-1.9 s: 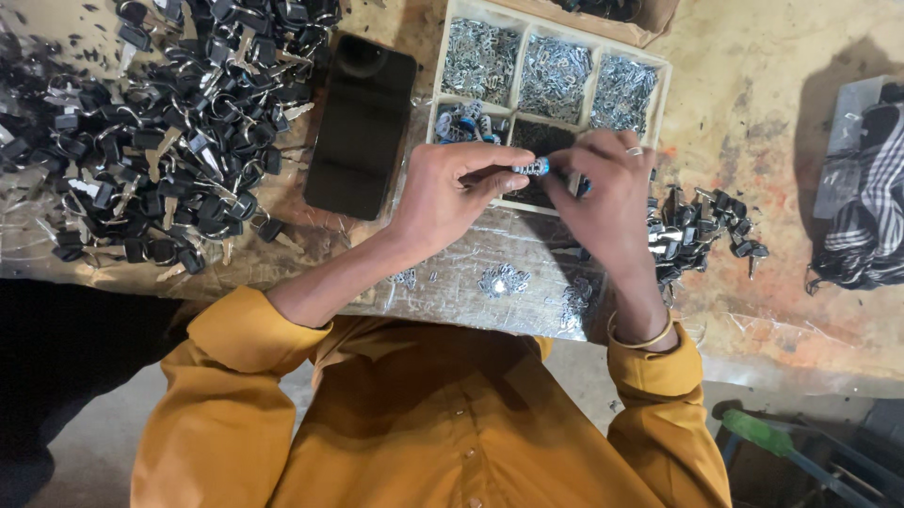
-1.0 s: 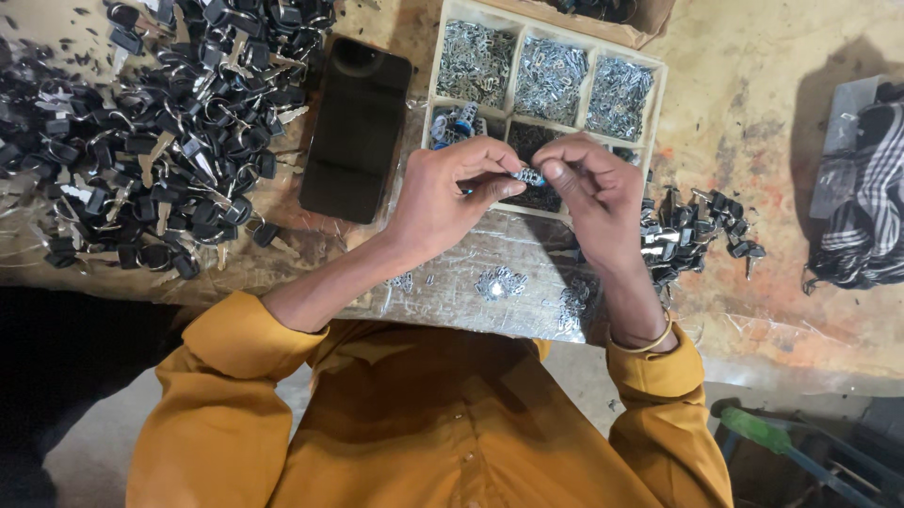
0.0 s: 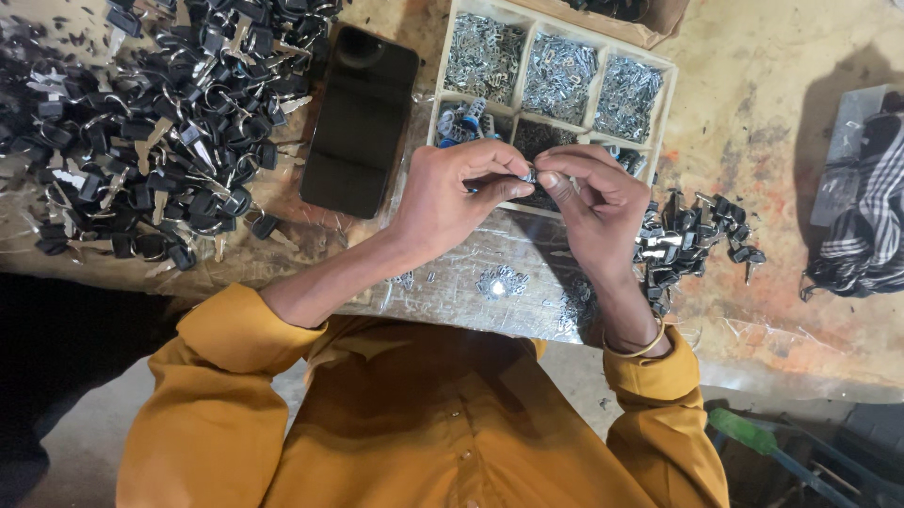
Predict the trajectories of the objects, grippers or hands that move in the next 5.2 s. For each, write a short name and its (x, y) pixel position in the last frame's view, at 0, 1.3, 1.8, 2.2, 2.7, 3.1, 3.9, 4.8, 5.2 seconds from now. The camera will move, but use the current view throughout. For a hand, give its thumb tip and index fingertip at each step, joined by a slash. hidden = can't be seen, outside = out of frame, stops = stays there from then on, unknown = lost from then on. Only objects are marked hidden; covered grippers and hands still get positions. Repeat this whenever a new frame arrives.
silver lock cylinder with blue end: (530, 176) (532, 178) (532, 176) (532, 176) (536, 171) (535, 171) (536, 168) (460, 306) (464, 330)
left hand: (526, 188)/(524, 169) (521, 188)/(523, 172) (521, 187)/(524, 171) (521, 187)/(527, 171) (524, 184)/(523, 167) (520, 183)/(521, 167) (523, 181)/(522, 167) (453, 313)/(450, 295) (456, 340)/(456, 320)
right hand: (542, 177)/(543, 162) (544, 183)/(540, 164) (548, 177)/(544, 162) (546, 173)/(545, 162) (553, 175)/(550, 159) (555, 171)/(556, 160) (571, 182)/(568, 165) (503, 343)/(532, 298) (513, 342)/(527, 321)

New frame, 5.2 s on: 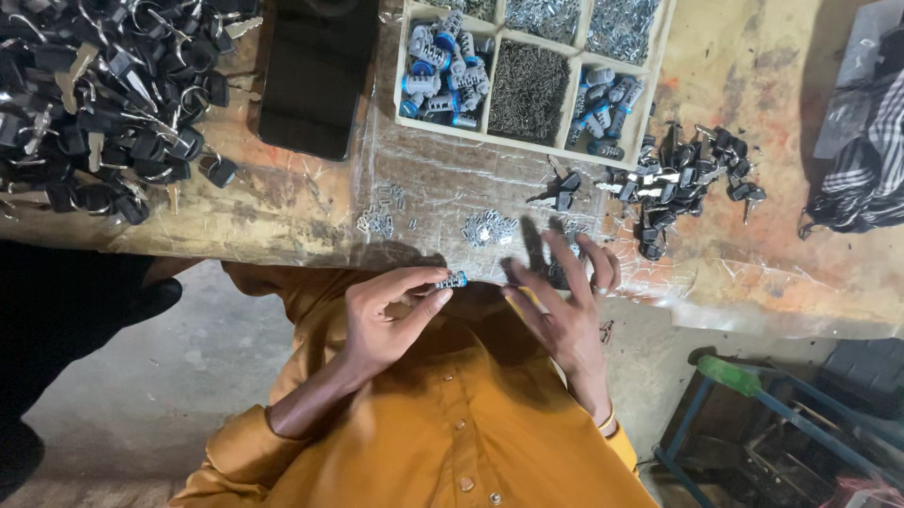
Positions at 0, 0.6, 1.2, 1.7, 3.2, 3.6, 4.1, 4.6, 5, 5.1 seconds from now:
silver lock cylinder with blue end: (451, 281) (463, 270) (462, 271) (451, 262) (426, 253) (402, 250) (414, 253) (421, 255) (388, 252) (400, 256)
left hand: (443, 292)/(442, 271) (455, 284)/(453, 265) (446, 286)/(449, 268) (440, 278)/(439, 258) (413, 271)/(411, 252) (388, 269)/(387, 250) (401, 269)/(399, 248) (407, 277)/(404, 262) (377, 272)/(375, 256) (387, 273)/(387, 258)
right hand: (502, 293)/(517, 270) (485, 281)/(493, 270) (515, 290)/(532, 264) (486, 280)/(492, 272) (440, 265)/(451, 251) (424, 254)/(422, 218) (450, 272)/(448, 263) (428, 274)/(440, 258) (420, 278)/(415, 257) (432, 275)/(429, 263)

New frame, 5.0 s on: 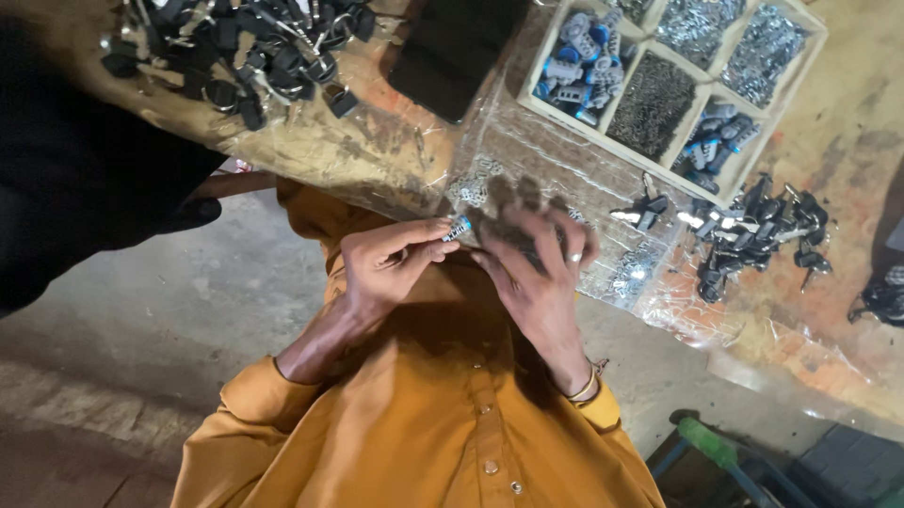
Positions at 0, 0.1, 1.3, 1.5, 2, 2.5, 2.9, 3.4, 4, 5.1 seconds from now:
silver lock cylinder with blue end: (456, 229) (465, 236) (519, 275) (516, 270) (517, 263) (525, 263) (532, 298) (532, 279) (522, 285) hidden
black-headed keys on a ring: (644, 210) (644, 210) (644, 210) (644, 210) (644, 210) (644, 210) (644, 210) (660, 309) (554, 295) (719, 260)
left hand: (439, 244)/(443, 229) (448, 249)/(453, 234) (501, 284)/(509, 269) (495, 278)/(503, 264) (500, 273)/(506, 256) (499, 277)/(512, 262) (517, 302)/(533, 289) (523, 279)/(533, 265) (514, 295)/(520, 278) (561, 265)/(568, 246)
right hand: (480, 262)/(486, 239) (490, 262)/(495, 249) (587, 281)/(606, 271) (562, 300)/(610, 275) (552, 302)/(562, 298) (523, 280)/(540, 269) (546, 285)/(556, 280) (654, 294)/(669, 285) (532, 299)/(542, 283) (695, 247)/(717, 236)

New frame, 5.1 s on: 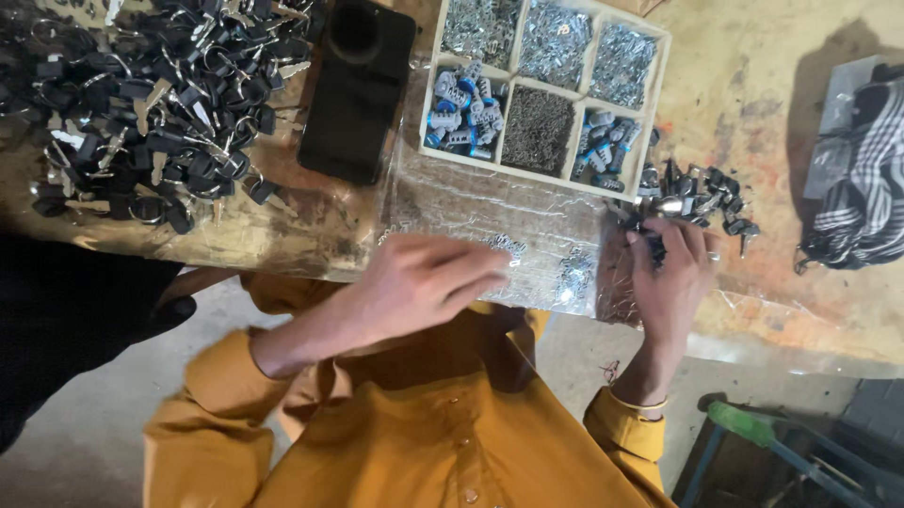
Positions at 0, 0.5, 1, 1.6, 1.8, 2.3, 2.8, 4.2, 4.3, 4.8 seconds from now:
silver lock cylinder with blue end: hidden hidden hidden (579, 154) (540, 153) (526, 130) (529, 142) (529, 137) (530, 139) (524, 145)
black-headed keys on a ring: hidden (646, 240) (638, 232) (566, 214) (554, 216) stops
left hand: (501, 286)/(503, 267) (557, 180)/(569, 168) (598, 174)/(605, 164) (573, 154)/(577, 144) (537, 152)/(544, 141) (523, 148)/(529, 117) (520, 156)/(529, 128) (522, 155)/(526, 130) stops
right hand: (633, 238)/(648, 224) (619, 231)/(637, 220) (656, 236)/(664, 223) (563, 239)/(553, 221) (574, 202)/(573, 185) (547, 147)/(554, 137) (552, 147)/(557, 128) (555, 134)/(562, 129) (555, 134)/(561, 127) (540, 141)/(537, 136)

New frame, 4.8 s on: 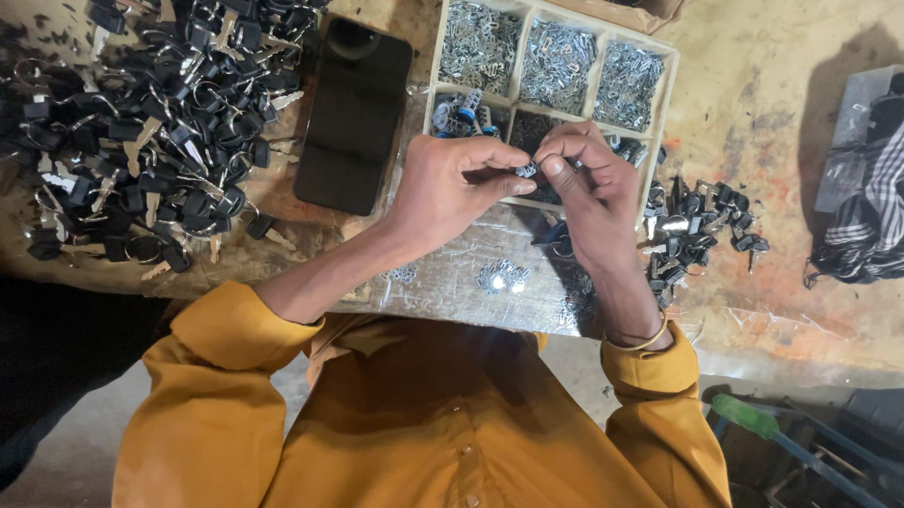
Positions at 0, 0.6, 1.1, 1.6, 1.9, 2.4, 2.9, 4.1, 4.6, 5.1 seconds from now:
right hand: (542, 165)/(539, 161) (534, 176)/(532, 168) (536, 177)/(541, 169) (538, 167)/(546, 160) (548, 161)/(554, 157) (535, 165)/(544, 160) (549, 169)/(549, 156) (546, 161)/(549, 151) (551, 165)/(549, 149) (554, 151)/(564, 152)

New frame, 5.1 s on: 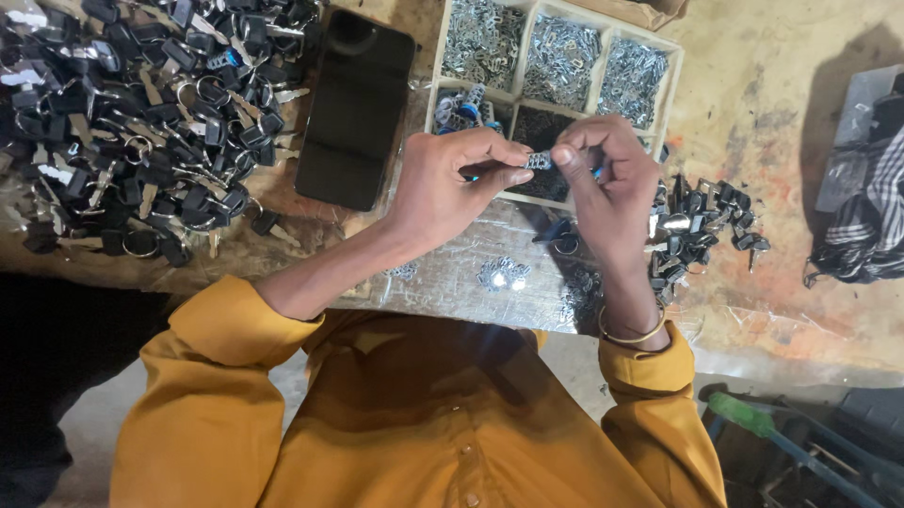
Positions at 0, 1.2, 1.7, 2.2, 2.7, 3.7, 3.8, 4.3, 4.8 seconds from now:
silver lock cylinder with blue end: (537, 161) (536, 168) (532, 173) (538, 165) (509, 238) (474, 311) (474, 311) (460, 307) (467, 309)
left hand: (521, 173)/(522, 160) (524, 180)/(527, 166) (522, 184)/(527, 170) (525, 177)/(529, 164) (487, 248)/(490, 238) (464, 323)/(462, 306) (463, 324)/(463, 306) (447, 321)/(450, 303) (457, 324)/(457, 304)
right hand: (558, 146)/(568, 147) (555, 167)/(555, 155) (552, 179)/(544, 159) (579, 223)/(581, 208) (558, 293)/(576, 283) (500, 321)/(510, 318) (494, 318)/(509, 312) (482, 314)/(489, 291) (491, 326)/(497, 323)

